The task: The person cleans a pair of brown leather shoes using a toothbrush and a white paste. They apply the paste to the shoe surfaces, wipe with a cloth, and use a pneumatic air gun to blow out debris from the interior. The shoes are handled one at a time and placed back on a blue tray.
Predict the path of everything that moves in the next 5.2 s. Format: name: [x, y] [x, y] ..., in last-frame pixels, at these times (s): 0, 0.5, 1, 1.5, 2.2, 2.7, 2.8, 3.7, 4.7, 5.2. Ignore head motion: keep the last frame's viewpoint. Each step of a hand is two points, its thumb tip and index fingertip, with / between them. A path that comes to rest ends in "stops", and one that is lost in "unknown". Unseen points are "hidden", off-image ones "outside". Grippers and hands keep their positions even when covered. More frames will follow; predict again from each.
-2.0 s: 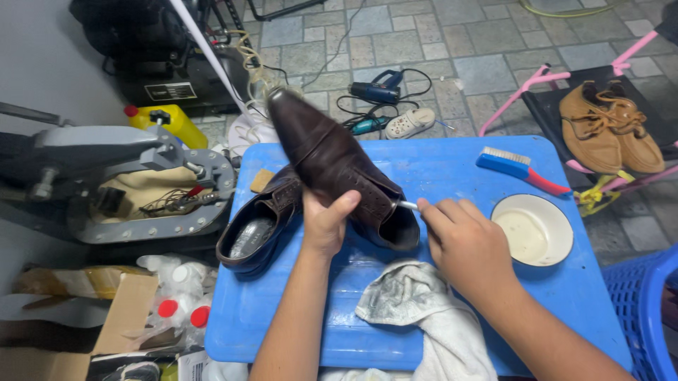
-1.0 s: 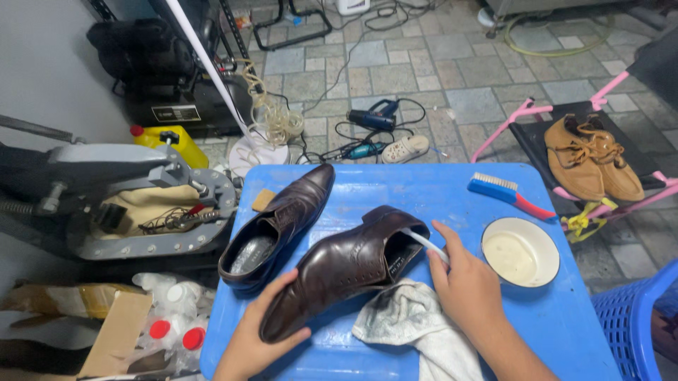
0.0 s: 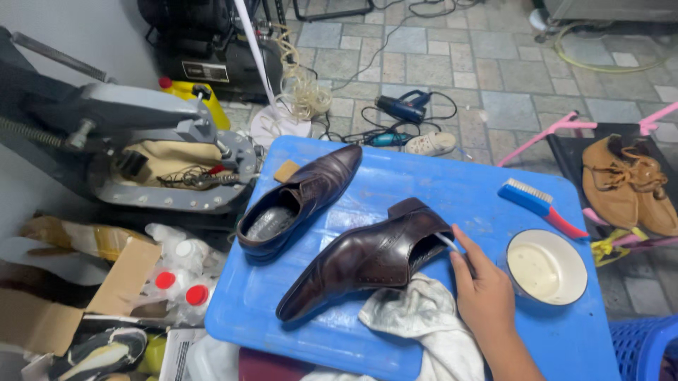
dark brown leather shoe: [366, 257] [366, 257] [401, 249] [418, 242] [417, 243] [412, 242] [411, 241] [412, 245] [412, 242] [411, 239]
white toothbrush: [450, 243] [456, 248] [465, 253] [594, 275] [599, 268] [462, 273] [451, 256] [426, 273] [455, 243] [477, 241]
left hand: [348, 278]/[340, 230] [387, 339]/[393, 280] [381, 311]/[381, 216] [378, 289]/[391, 218] [385, 287]/[392, 214] [388, 290]/[402, 217] [388, 290]/[402, 219] [384, 291]/[405, 221] [388, 290]/[398, 217] [389, 291]/[400, 215]
right hand: [454, 259]/[458, 231] [457, 260]/[459, 230] [458, 255]/[464, 232] [597, 288]/[611, 284] [609, 291]/[614, 287] [485, 293]/[486, 284] [463, 276]/[466, 270] [438, 285]/[441, 283] [469, 280]/[461, 244] [484, 277]/[474, 235]

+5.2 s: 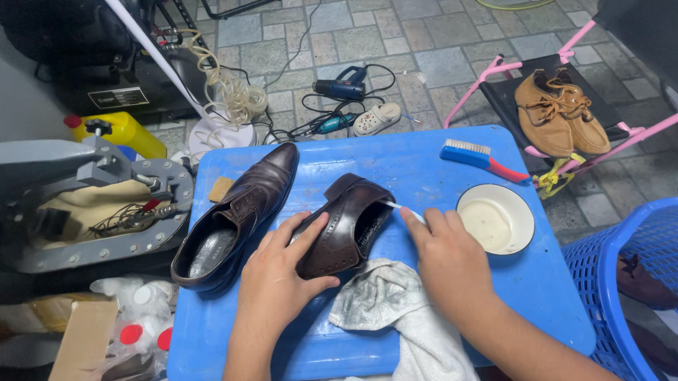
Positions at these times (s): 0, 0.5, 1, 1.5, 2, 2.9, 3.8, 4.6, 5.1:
dark brown leather shoe: [339, 233] [340, 238] [343, 240] [344, 246] [339, 252] [345, 248] [318, 248] [320, 271] [327, 293]
white toothbrush: [411, 214] [396, 220] [385, 245] [375, 272] [384, 260] [402, 238] [512, 241] stops
stained white cloth: [403, 313] [403, 313] [403, 313] [403, 313] [403, 313] [403, 313] [403, 313] [460, 289] [384, 293]
left hand: [337, 287]/[328, 209] [335, 290]/[331, 213] [332, 293]/[336, 218] [333, 299]/[341, 225] [330, 304]/[340, 228] [329, 298]/[337, 223] [322, 282]/[301, 211] [326, 314]/[326, 237] [330, 335]/[356, 260]
right hand: [425, 248]/[407, 209] [417, 248]/[406, 227] [376, 279]/[369, 274] [385, 274]/[383, 269] [368, 281]/[366, 275] [417, 256]/[408, 246] [521, 238]/[525, 214] [515, 233]/[492, 208] outside/[358, 319]

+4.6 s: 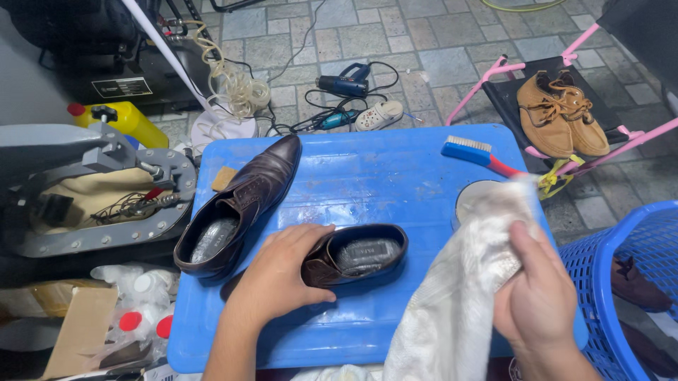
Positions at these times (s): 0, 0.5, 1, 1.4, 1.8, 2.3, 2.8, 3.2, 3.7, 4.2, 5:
dark brown leather shoe: [326, 262] [333, 285] [332, 288] [335, 287] [329, 287] [332, 287] [333, 286] [334, 286] [340, 287] [316, 279] [346, 291]
stained white cloth: [466, 280] [392, 280] [414, 288] [419, 293] [394, 351] [391, 299] [388, 309] [405, 338] [467, 315] [436, 337] [416, 343]
left hand: [331, 305]/[333, 230] [334, 325]/[362, 253] [336, 330]/[362, 258] [336, 328]/[359, 258] [334, 331]/[357, 258] [337, 330]/[358, 256] [341, 328]/[359, 255] [342, 329]/[362, 255] [334, 322]/[361, 254] [331, 305]/[324, 242] [353, 290]/[355, 271]
right hand: [520, 233]/[498, 208] outside/[363, 310] [375, 358]/[377, 311] [373, 345]/[393, 338] [348, 347]/[336, 318] [397, 358]/[390, 333] [406, 339]/[415, 314] [391, 353]/[397, 319] [469, 300]/[486, 283] [439, 305]/[436, 285] [403, 308]/[386, 247]

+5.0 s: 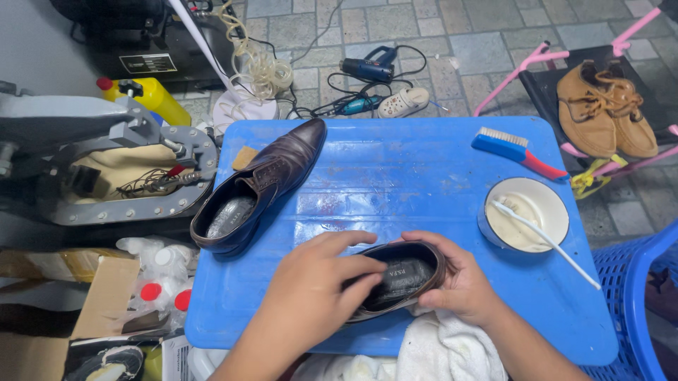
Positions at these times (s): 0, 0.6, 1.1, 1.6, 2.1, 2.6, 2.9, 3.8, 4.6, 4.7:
dark brown leather shoe: [366, 280] [351, 285] [352, 289] [325, 291] [271, 300] [227, 236] [173, 294] [92, 358] outside outside
dark brown leather shoe: [258, 185] [258, 185] [258, 185] [258, 185] [258, 185] [258, 185] [258, 185] [246, 199] [263, 202] [263, 202]
left hand: [374, 281]/[376, 261] [381, 291]/[395, 257] [372, 267]/[355, 247] [319, 330]/[320, 258] [262, 329]/[256, 280] [173, 331]/[76, 323] [146, 346]/[206, 270] outside/[125, 323] outside/[106, 351] outside/[108, 352]
right hand: [424, 300]/[407, 236] [419, 304]/[406, 239] [419, 314]/[408, 246] [409, 319]/[387, 242] [349, 296]/[319, 217] [341, 271]/[325, 220] [289, 302]/[274, 264] [249, 268]/[253, 241] [185, 201]/[174, 179] [178, 197]/[170, 184]

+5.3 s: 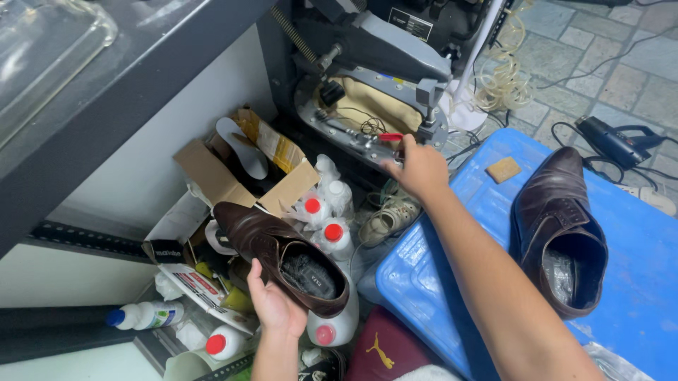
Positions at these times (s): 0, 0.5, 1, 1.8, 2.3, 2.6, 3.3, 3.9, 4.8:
dark brown leather shoe: [280, 257] [265, 262] [262, 270] [218, 274] [209, 258] [205, 255] [182, 253] [186, 253] [189, 250]
metal air gun with red trigger: [376, 145] [375, 171] [398, 188] [404, 212] [380, 220] [361, 229] [354, 223] stops
left hand: [254, 260]/[289, 240] [238, 267]/[276, 240] [241, 280]/[278, 251] [210, 291]/[226, 254] [213, 282]/[238, 234] [221, 276]/[234, 226] [227, 265]/[201, 240] [228, 266]/[213, 230] [213, 271]/[227, 220]
right hand: [384, 166]/[405, 151] [409, 173]/[386, 133] [432, 176]/[411, 160] [441, 196]/[419, 179] [412, 216]/[399, 190] [385, 224]/[375, 202] [374, 229]/[374, 212] stops

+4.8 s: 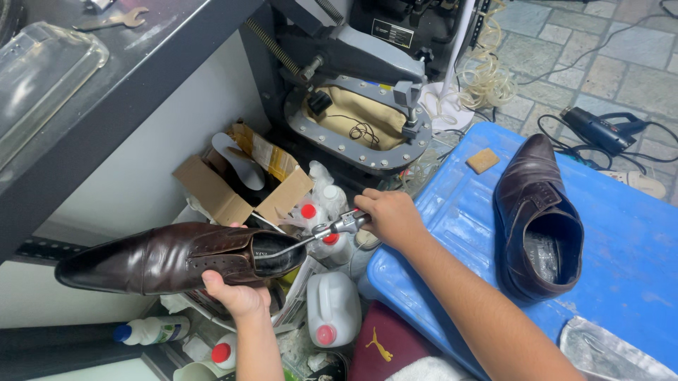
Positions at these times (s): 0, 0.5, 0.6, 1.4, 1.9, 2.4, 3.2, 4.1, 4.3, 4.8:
dark brown leather shoe: [182, 258] [191, 252] [191, 252] [193, 245] [188, 244] [177, 252] [212, 254] [200, 262] [203, 262] [185, 263]
metal air gun with red trigger: [344, 223] [344, 221] [345, 222] [345, 220] [349, 223] [349, 222] [367, 225] [335, 226] [337, 226] [341, 225]
left hand: [206, 275]/[219, 228] [210, 273]/[227, 225] [211, 273]/[228, 225] [214, 270]/[223, 235] [192, 269]/[204, 232] [191, 280]/[196, 237] [231, 274]/[205, 264] [199, 265]/[184, 259] [182, 264]/[188, 255] [166, 270]/[166, 260]
right hand: [363, 225]/[363, 208] [363, 224]/[364, 208] [362, 224]/[362, 207] [366, 223]/[357, 204] [368, 219]/[363, 207] [369, 219]/[364, 207] [384, 232]/[383, 210] [347, 227]/[337, 219] [345, 227]/[344, 223] [352, 229]/[349, 223]

